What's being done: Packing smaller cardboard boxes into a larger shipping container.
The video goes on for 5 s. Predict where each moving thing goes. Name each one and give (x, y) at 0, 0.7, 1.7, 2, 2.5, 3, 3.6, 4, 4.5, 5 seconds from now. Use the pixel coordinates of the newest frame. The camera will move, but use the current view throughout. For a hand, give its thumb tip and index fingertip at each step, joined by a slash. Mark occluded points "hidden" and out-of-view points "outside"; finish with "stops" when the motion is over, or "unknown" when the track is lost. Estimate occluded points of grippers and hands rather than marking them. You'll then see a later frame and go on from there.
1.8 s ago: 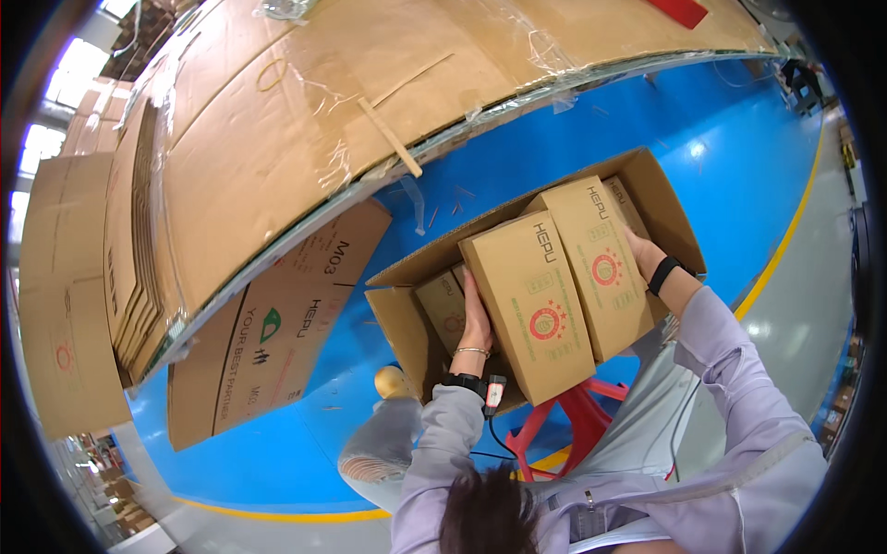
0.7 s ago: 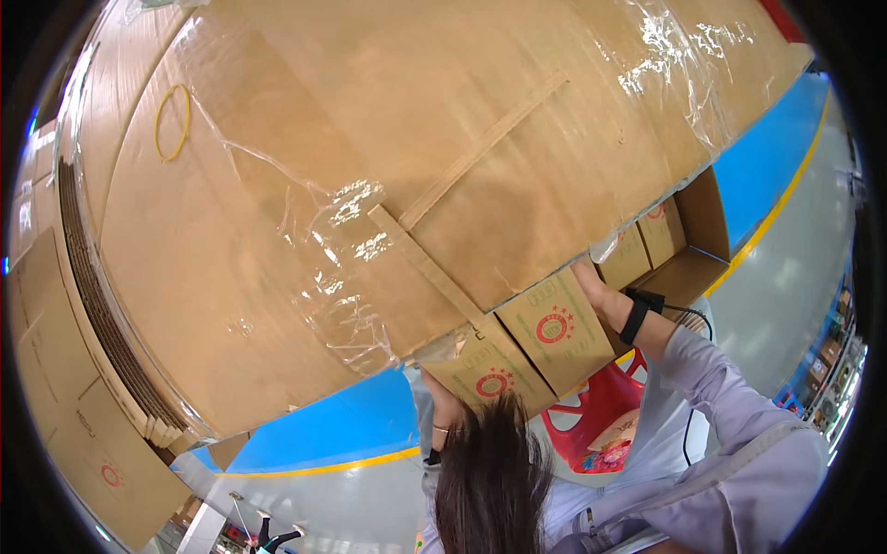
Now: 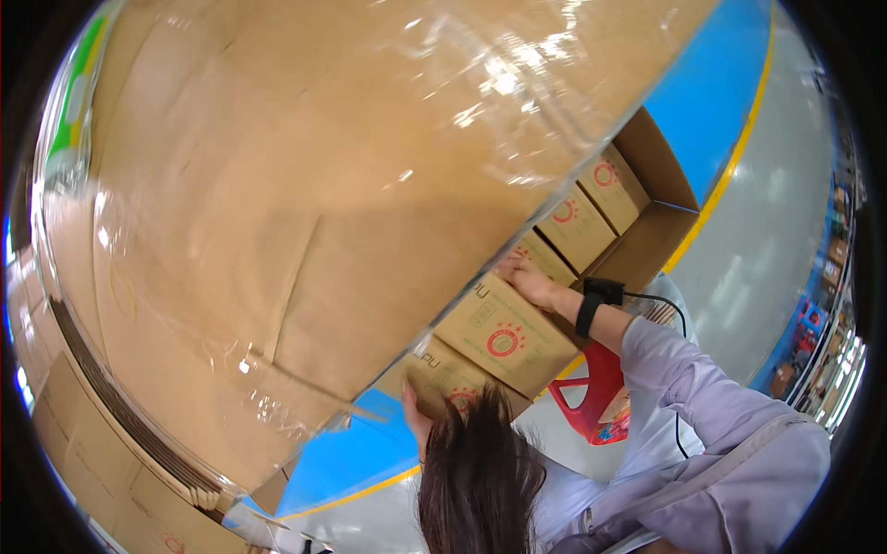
small HEPU cardboard box: (449, 386) (516, 398) (462, 362) (471, 382) (464, 383) (474, 395) (465, 380) (468, 376) (447, 378) (470, 361)
small HEPU cardboard box: (504, 337) (523, 320) (517, 329) (482, 361) (393, 418) stops
left hand: (400, 388)/(414, 369) (400, 384)/(405, 372) (424, 377)/(417, 365) (450, 361)/(427, 352) (463, 343)/(416, 341) (464, 356)/(438, 336) (463, 353)/(440, 332) (455, 342)/(432, 329) (493, 363)/(468, 364) (488, 365)/(469, 357)
right hand: (492, 266)/(483, 260) (489, 266)/(478, 266) (493, 272)/(478, 255) (481, 308)/(487, 254) (404, 362)/(385, 338) (405, 366)/(398, 326) (407, 363)/(391, 326) (404, 351)/(397, 328) (408, 362)/(396, 334) (453, 434)/(456, 387)

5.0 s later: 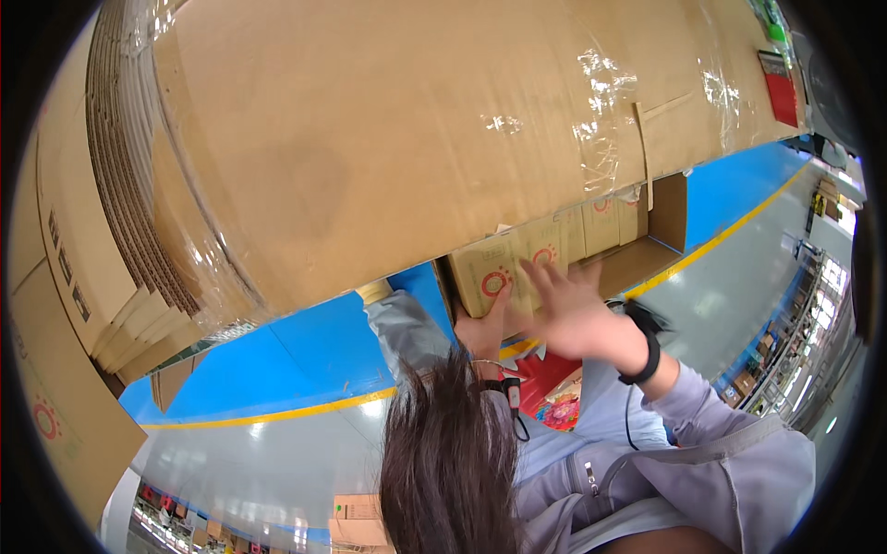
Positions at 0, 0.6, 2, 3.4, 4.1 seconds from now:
large open shipping carton: (568, 256) (568, 256) (568, 256) (527, 193) (526, 207)
left hand: (505, 288)/(472, 282) (502, 287)/(473, 282) (434, 318)/(429, 305) (484, 292)/(478, 286) (466, 271)/(470, 264)
right hand: (515, 320)/(529, 274) (500, 285)/(516, 240) (471, 300)/(456, 269) (486, 296)/(471, 288) (479, 286)/(470, 286)

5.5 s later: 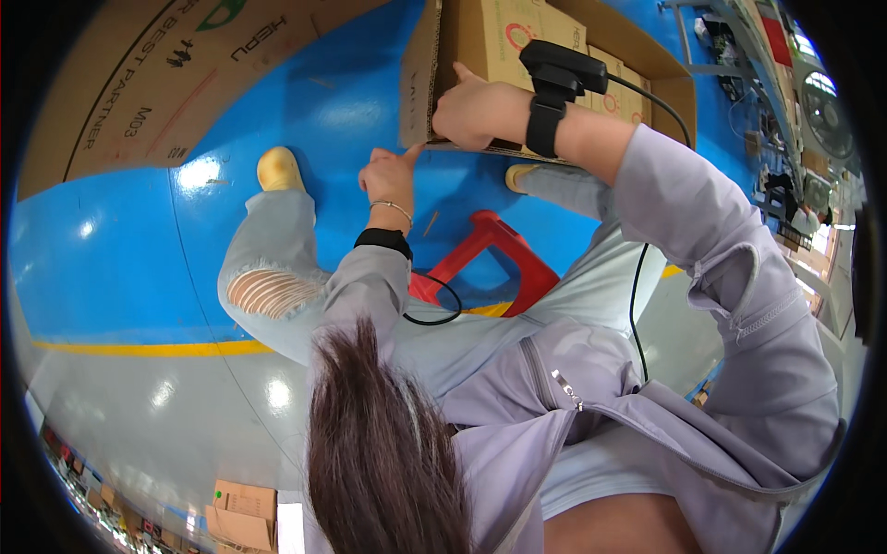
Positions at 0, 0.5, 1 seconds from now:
left hand: (382, 173)/(416, 133) (385, 181)/(411, 133) (373, 181)/(376, 155)
right hand: (476, 128)/(467, 138) (476, 143)/(462, 138) (462, 156)/(456, 147)

